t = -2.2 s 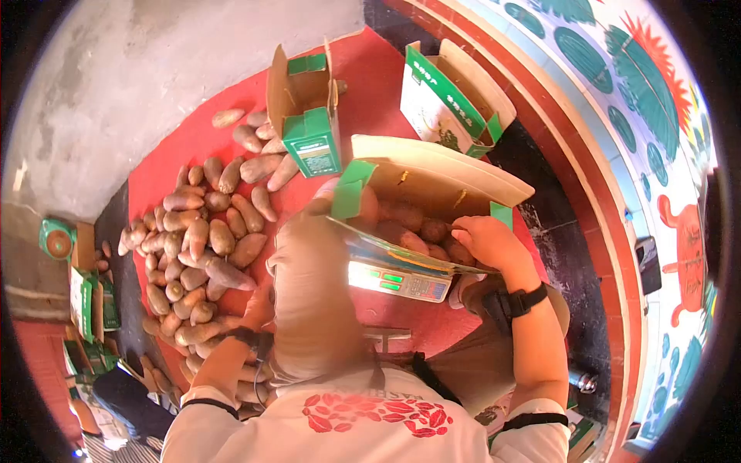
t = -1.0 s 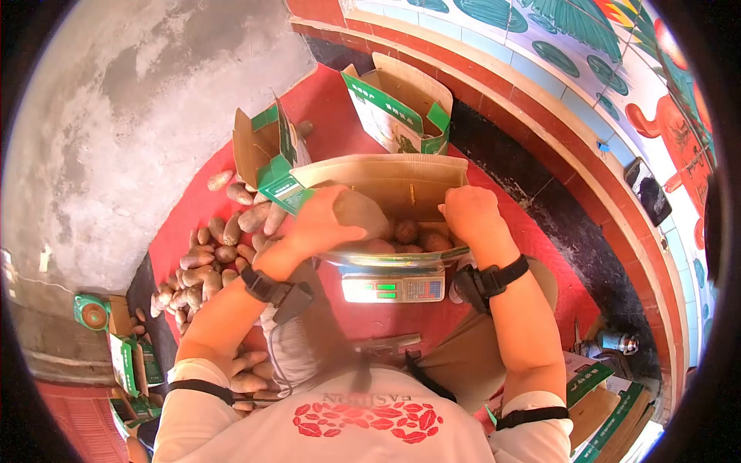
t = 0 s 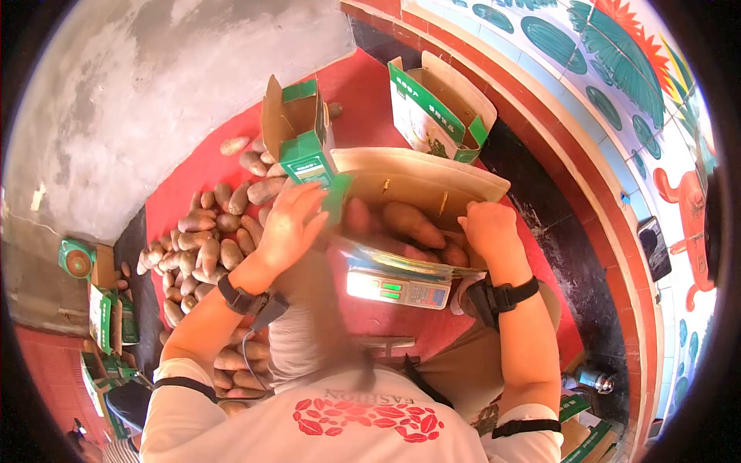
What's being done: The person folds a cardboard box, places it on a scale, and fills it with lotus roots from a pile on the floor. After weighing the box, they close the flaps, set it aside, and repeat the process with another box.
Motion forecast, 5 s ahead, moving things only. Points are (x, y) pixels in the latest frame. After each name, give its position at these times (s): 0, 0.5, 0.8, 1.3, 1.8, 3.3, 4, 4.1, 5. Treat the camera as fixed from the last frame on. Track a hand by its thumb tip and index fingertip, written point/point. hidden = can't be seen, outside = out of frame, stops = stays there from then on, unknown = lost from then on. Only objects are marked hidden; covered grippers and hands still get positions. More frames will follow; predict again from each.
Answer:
green and white cardboard box with lotus roots: (413, 216) (396, 213) (385, 217) (399, 226) (398, 226) (385, 218) (377, 217) stops
thick brown lotus root: hidden hidden hidden hidden hidden (255, 351) (247, 353) (250, 357) (210, 273)
left hand: (321, 216)/(323, 191) (314, 222)/(308, 195) (327, 231)/(320, 201) (269, 234)/(261, 208) (242, 333)/(241, 328) (259, 384)/(241, 371) (257, 369)/(243, 357) (253, 358)/(239, 348) (211, 277)/(197, 269)
right hand: (460, 221)/(474, 220) (397, 230)/(416, 230) (369, 256)/(385, 251) (377, 243)/(390, 240) (375, 242)/(387, 238) (416, 272)/(420, 253) (410, 273)/(416, 253) (411, 274)/(417, 254) (398, 283)/(398, 265)

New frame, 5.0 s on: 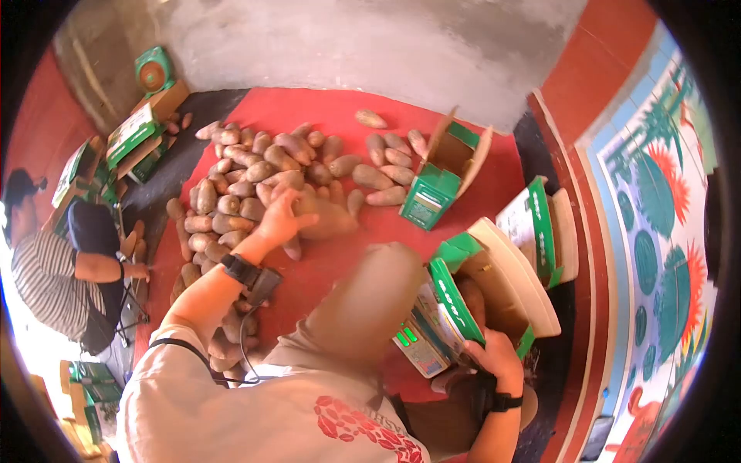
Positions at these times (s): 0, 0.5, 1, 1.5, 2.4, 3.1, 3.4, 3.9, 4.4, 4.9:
thick brown lotus root: (324, 218) (327, 222) (305, 307) (305, 307) (305, 307) (312, 311) (302, 302) (288, 279) (355, 216) (415, 225)
left hand: (314, 219)/(302, 198) (314, 213)/(311, 187) (277, 264)/(265, 226) (269, 255)/(257, 225) (297, 328)/(299, 317) (300, 332)/(302, 317) (296, 319)/(295, 308) (295, 291)/(285, 277) (358, 233)/(346, 202) (420, 246)/(415, 208)
right hand: (466, 346)/(470, 332) (470, 349)/(477, 334) (470, 347)/(475, 331) (468, 339)/(472, 327) (468, 339)/(470, 326) (467, 341)/(470, 326) (467, 340)/(471, 326) (468, 342)/(471, 328) (471, 344)/(477, 332) (502, 332)/(503, 327)

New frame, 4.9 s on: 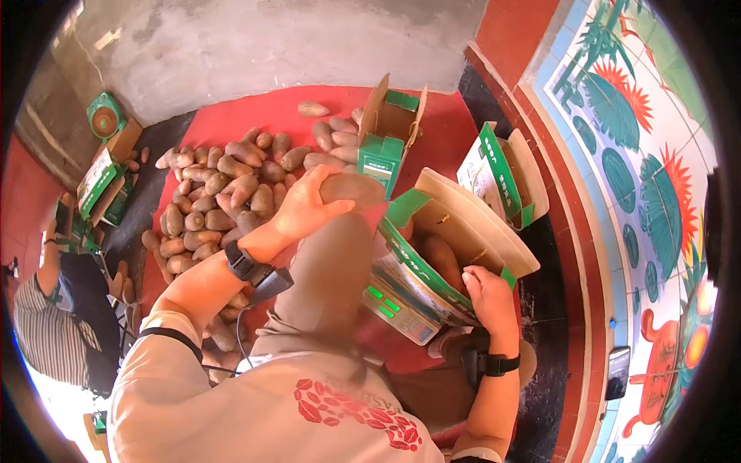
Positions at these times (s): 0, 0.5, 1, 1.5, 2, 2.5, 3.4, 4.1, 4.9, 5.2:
thick brown lotus root: (352, 191) (430, 232) (446, 260) stops
left hand: (350, 205)/(339, 171) (428, 243)/(430, 208) (414, 237)/(423, 205) (376, 220)/(382, 188) (382, 218)/(390, 190) stops

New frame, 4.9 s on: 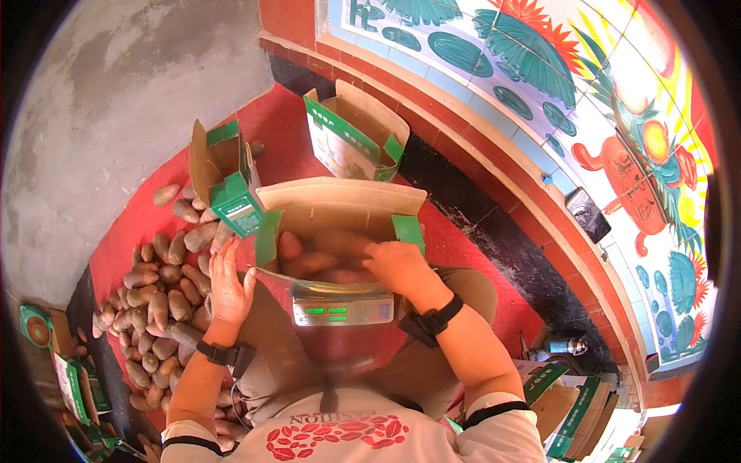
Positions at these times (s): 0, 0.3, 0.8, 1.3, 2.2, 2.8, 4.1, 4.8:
left hand: (251, 270)/(235, 241) (252, 270)/(236, 241) (251, 269)/(236, 240) (247, 271)/(230, 243) (259, 269)/(244, 242) (257, 268)/(244, 243) (255, 270)/(244, 242) (238, 264)/(221, 229)
right hand: (367, 264)/(373, 258) (366, 265)/(373, 260) (371, 262)/(377, 254) (406, 245)/(414, 235) (474, 299)/(480, 293) (537, 376)/(555, 370) (540, 375)/(560, 364) (516, 343)/(524, 336)

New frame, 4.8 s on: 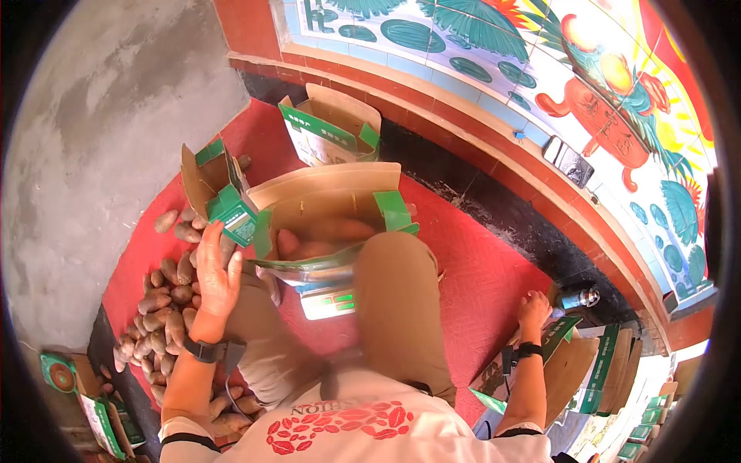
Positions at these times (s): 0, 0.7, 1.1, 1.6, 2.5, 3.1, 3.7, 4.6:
green and white cardboard box with lotus roots: (328, 223) (328, 223) (328, 223) (328, 223) (328, 223) (328, 223) (330, 223) (373, 242)
thick brown lotus root: (339, 230) (339, 230) (339, 230) (339, 230) (339, 230) (339, 230) (340, 227) (393, 239)
left hand: (237, 254)/(218, 225) (273, 247)/(265, 217) (282, 251)/(275, 221) (279, 252)/(273, 225) (284, 257)/(277, 226) (272, 263)/(264, 236) (272, 263)/(271, 251) (343, 257)/(339, 256)
right hand: (523, 299)/(530, 292) (566, 355)/(573, 351) (562, 410)/(565, 413) (555, 402)/(553, 407) (567, 377)/(580, 377) (523, 304)/(528, 298) (366, 168)/(366, 153) (429, 223)/(435, 223)

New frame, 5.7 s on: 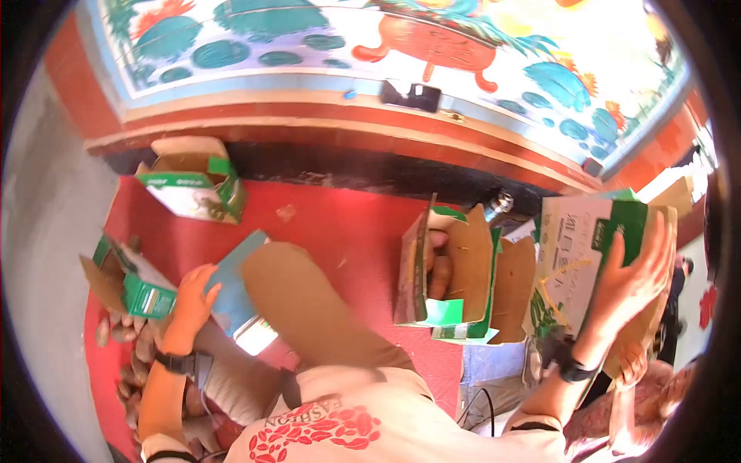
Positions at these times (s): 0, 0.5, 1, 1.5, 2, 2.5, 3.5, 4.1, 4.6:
empty green and white cardboard box: (596, 278) (581, 227) (235, 194) (167, 220) (195, 266) (206, 255) (207, 259) (209, 253) (209, 253)
left hand: (218, 287)/(214, 269) (204, 299)/(196, 284) (185, 314)/(171, 295) (170, 323)/(143, 299) (179, 329)/(156, 303) (174, 324)/(171, 316) (179, 315)/(176, 305) (181, 309)/(174, 293) (184, 304)/(177, 288)
right hand: (632, 232)/(660, 210) (642, 210)/(650, 197) (265, 109)/(259, 82) (156, 187)/(150, 178) (189, 302)/(185, 299) (239, 253)/(238, 254) (257, 216)/(257, 202) (384, 263)/(388, 264) (382, 296)/(385, 294)

